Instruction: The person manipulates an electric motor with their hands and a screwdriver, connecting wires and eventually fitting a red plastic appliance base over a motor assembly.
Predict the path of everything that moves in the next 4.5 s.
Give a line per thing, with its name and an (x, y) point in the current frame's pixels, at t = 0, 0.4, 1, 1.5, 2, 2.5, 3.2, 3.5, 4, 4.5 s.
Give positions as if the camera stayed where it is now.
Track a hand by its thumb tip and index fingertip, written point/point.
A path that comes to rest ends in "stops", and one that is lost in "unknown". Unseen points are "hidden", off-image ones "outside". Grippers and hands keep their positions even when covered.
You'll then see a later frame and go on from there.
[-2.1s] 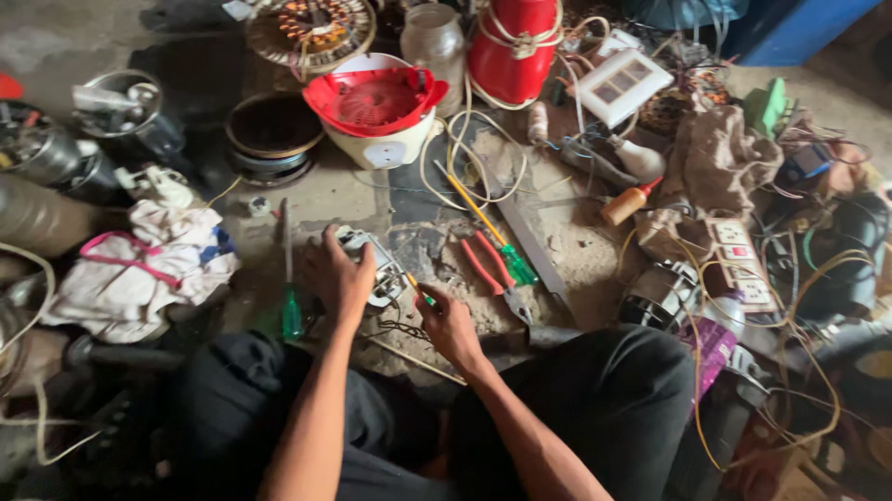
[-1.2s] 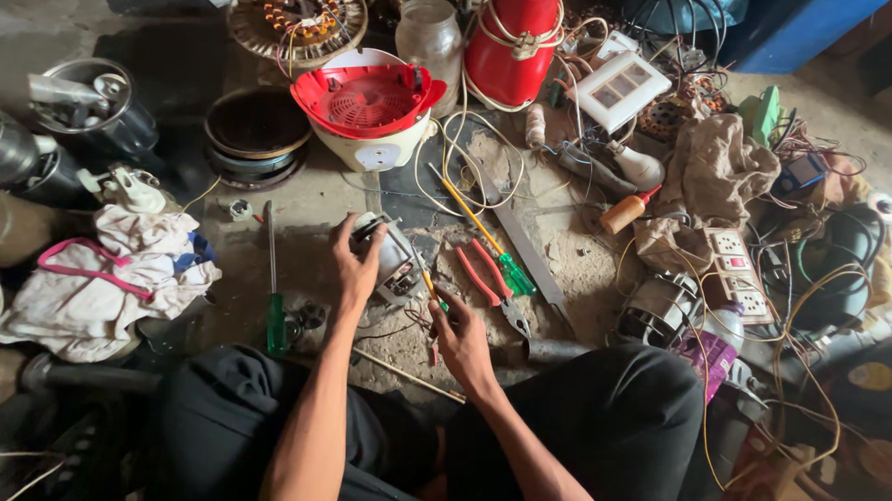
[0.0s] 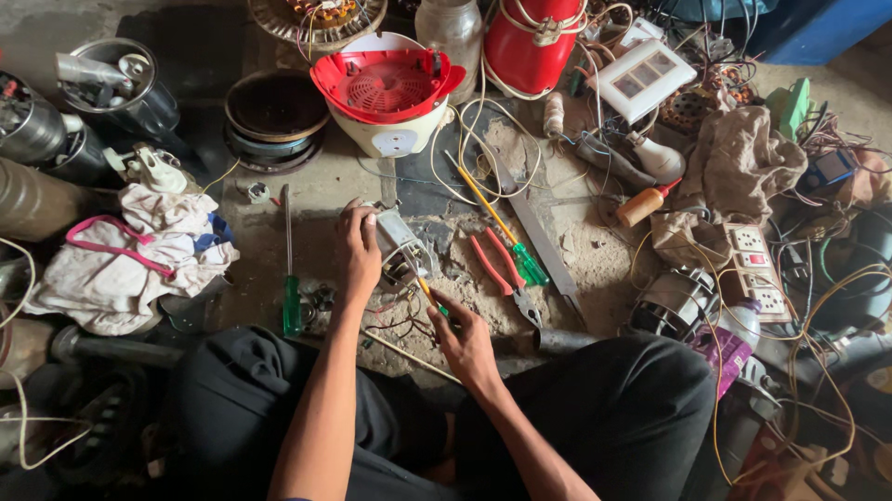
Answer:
short green-handled yellow screwdriver: (436, 305) (439, 305) (441, 298) (440, 308) (435, 309) (434, 286) (448, 306) (454, 314) (464, 328) (466, 326)
left hand: (371, 217)/(373, 214) (371, 217)/(372, 214) (370, 216)/(370, 214) (370, 217)/(371, 215) (386, 215)/(369, 217) (387, 220)/(373, 222) (389, 255)/(387, 231) (395, 267)/(404, 241) (397, 265)/(418, 251) (404, 267)/(416, 255)
right hand: (431, 312)/(433, 291) (430, 311)/(434, 291) (436, 306)/(434, 290) (447, 296)/(432, 308) (443, 296)/(427, 294) (444, 309)/(436, 278) (431, 286)/(441, 289) (425, 284)/(436, 284) (430, 285)/(435, 271) (435, 281)/(441, 263)

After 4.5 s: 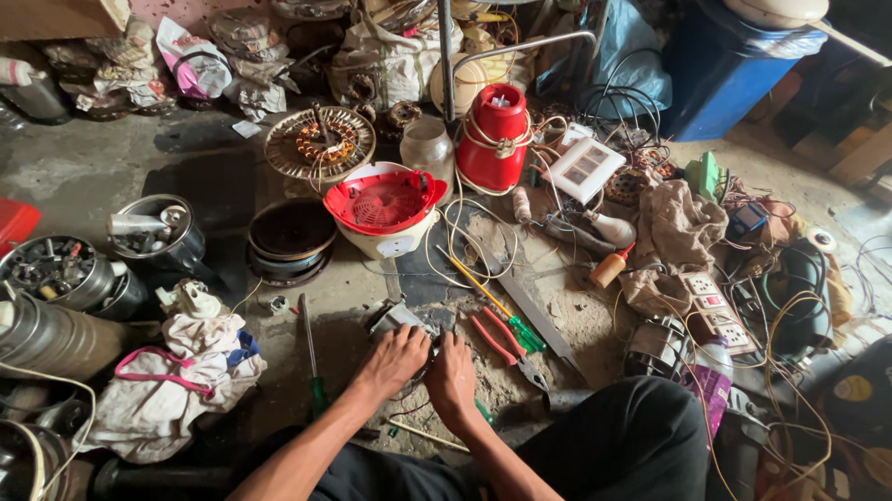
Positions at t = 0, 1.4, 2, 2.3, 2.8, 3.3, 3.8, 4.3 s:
short green-handled yellow screwdriver: (474, 401) hidden (490, 431) (491, 431) (490, 434) stops
right hand: (439, 362)/(443, 345) (485, 388)/(484, 390) stops

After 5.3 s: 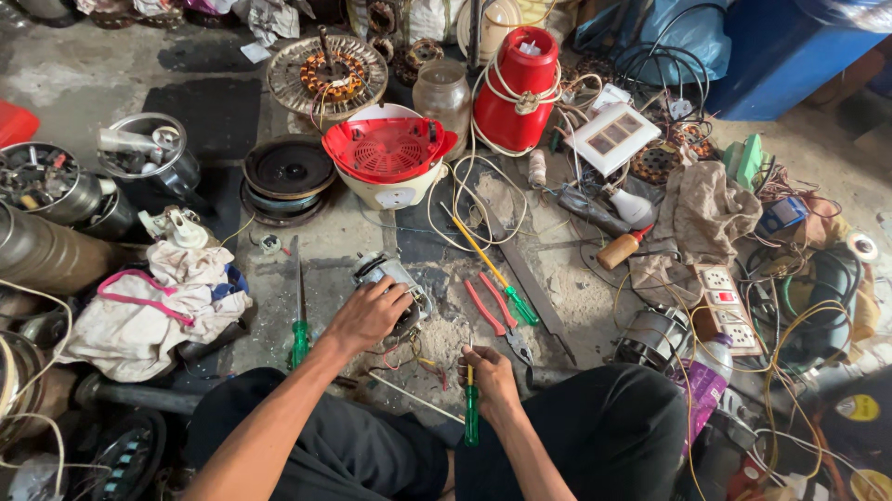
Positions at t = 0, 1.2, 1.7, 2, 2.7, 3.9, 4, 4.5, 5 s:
silver electric motor: (392, 291) (394, 289) (396, 293) (396, 293) (388, 288) (268, 285) (269, 291) (280, 299) (274, 289)
short green-handled yellow screwdriver: (471, 397) (470, 396) (473, 394) (476, 398) (471, 388) (470, 378) stops
red mixer grinder base: (517, 92) (517, 92) (517, 92) (517, 92) (517, 92) (517, 92) (517, 92) (517, 91) (541, 160)
white power cord with plug: (524, 100) (524, 100) (524, 100) (524, 100) (524, 100) (524, 100) (524, 100) (529, 107) (522, 167)
left hand: (391, 308)/(405, 298) (402, 305)/(407, 294) (406, 254)/(403, 250) (405, 241)/(400, 235) (403, 273)/(352, 289) (293, 315)/(242, 272) (298, 325)/(251, 277) (303, 330)/(258, 281) (303, 318)/(260, 275)
right hand: (466, 348)/(464, 352) (465, 348)/(463, 352) (466, 346)/(464, 349) (468, 348)/(469, 353) (460, 354)/(465, 351) (518, 135)/(527, 139) (531, 69)/(544, 78) (540, 62)/(542, 76) (589, 138)/(587, 153)

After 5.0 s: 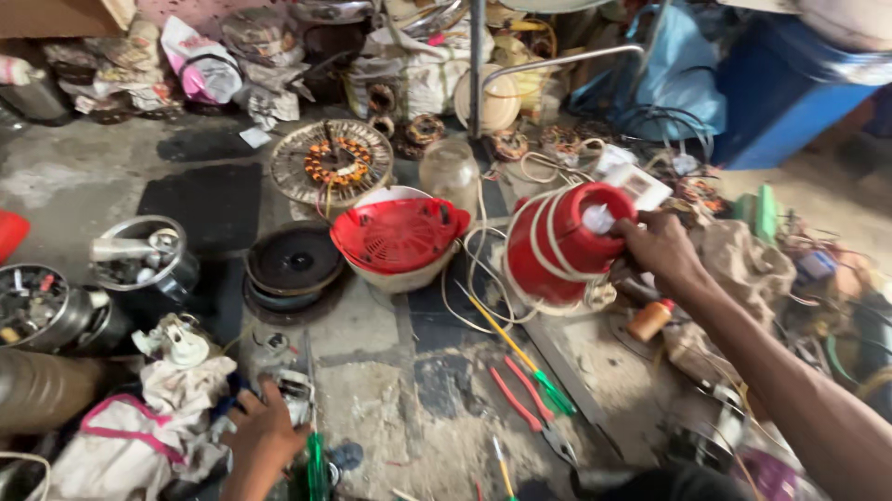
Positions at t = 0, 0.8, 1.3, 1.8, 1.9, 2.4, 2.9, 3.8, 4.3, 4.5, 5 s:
silver electric motor: (280, 397) (284, 407) (270, 420) stops
red mixer grinder base: (567, 245) (433, 408) (441, 394) (423, 382) stops
white power cord with plug: (546, 250) (415, 453) (431, 457) (636, 454) (698, 446) (681, 388) (709, 424) (740, 435) (717, 383) (688, 367) (602, 401)
left hand: (313, 428)/(264, 380) (314, 432)/(260, 384) (378, 380)/(383, 367) (563, 408)/(545, 405) (608, 381)/(594, 402) (593, 341)/(603, 337) (617, 366)/(618, 365) outside/(763, 497) (663, 392)/(650, 382) (686, 377)/(669, 369) (608, 431)/(595, 403)
right hand: (620, 223)/(617, 237) (470, 386)/(482, 397) (503, 369)/(477, 367) (655, 371)/(624, 350) (703, 373)/(675, 365) (721, 419)/(709, 377) (810, 424)/(755, 383) (766, 374)/(710, 371) (846, 323)/(836, 300) (784, 355)/(792, 331) (753, 338)/(767, 351)

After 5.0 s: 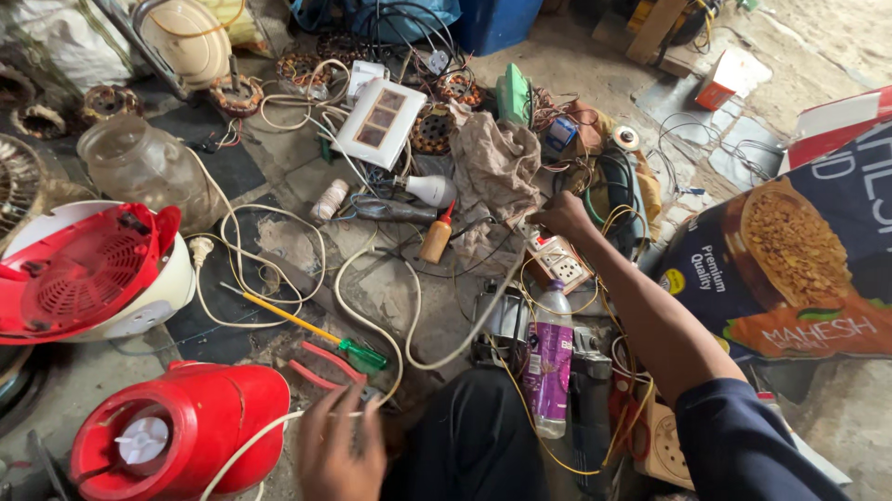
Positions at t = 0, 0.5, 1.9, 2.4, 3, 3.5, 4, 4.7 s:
red mixer grinder base: (181, 431) (175, 442) (178, 451) (200, 447) (195, 450) (207, 406) stops
white power cord with plug: (414, 341) (404, 344) (360, 390) stops
left hand: (380, 398)/(358, 378) (229, 459)/(84, 486) outside/(111, 410) (230, 495)/outside outside/(91, 473) outside (151, 474)/(159, 472) (163, 456)/(180, 468)
right hand: (530, 219)/(544, 225) (519, 221)/(537, 226) outside/(188, 407) (245, 452)/(198, 379) (233, 491)/(204, 396) (349, 415)/(337, 361) (347, 414)/(341, 373) (336, 419)/(338, 388)

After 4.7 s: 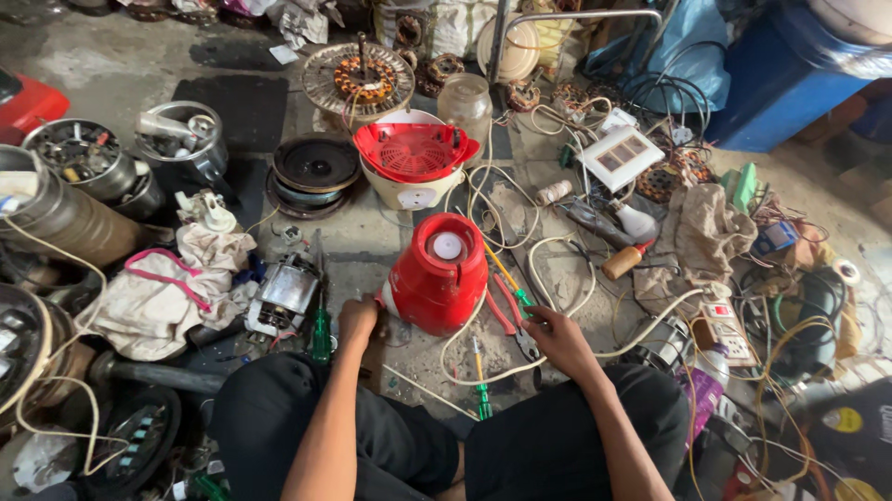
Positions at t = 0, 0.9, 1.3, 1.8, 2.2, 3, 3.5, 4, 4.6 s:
white power cord with plug: (564, 303) (564, 303) (564, 303) (564, 303) (564, 303) (583, 301) (596, 285) (592, 277) (789, 300)
left hand: (366, 293)/(366, 309) (372, 284)/(374, 299) (375, 285)/(379, 295) (372, 285)/(368, 293) (375, 296)/(370, 299) (640, 332)/(637, 313) (720, 305)/(712, 264) (707, 299)/(697, 269) (798, 332)/(796, 330)
right hand: (523, 323)/(527, 307) (524, 325)/(524, 307) (524, 324)/(524, 310) (525, 322)/(528, 309) (726, 275)/(725, 265) (700, 295)/(715, 275) (704, 293)/(705, 268) (722, 271)/(718, 267) outside

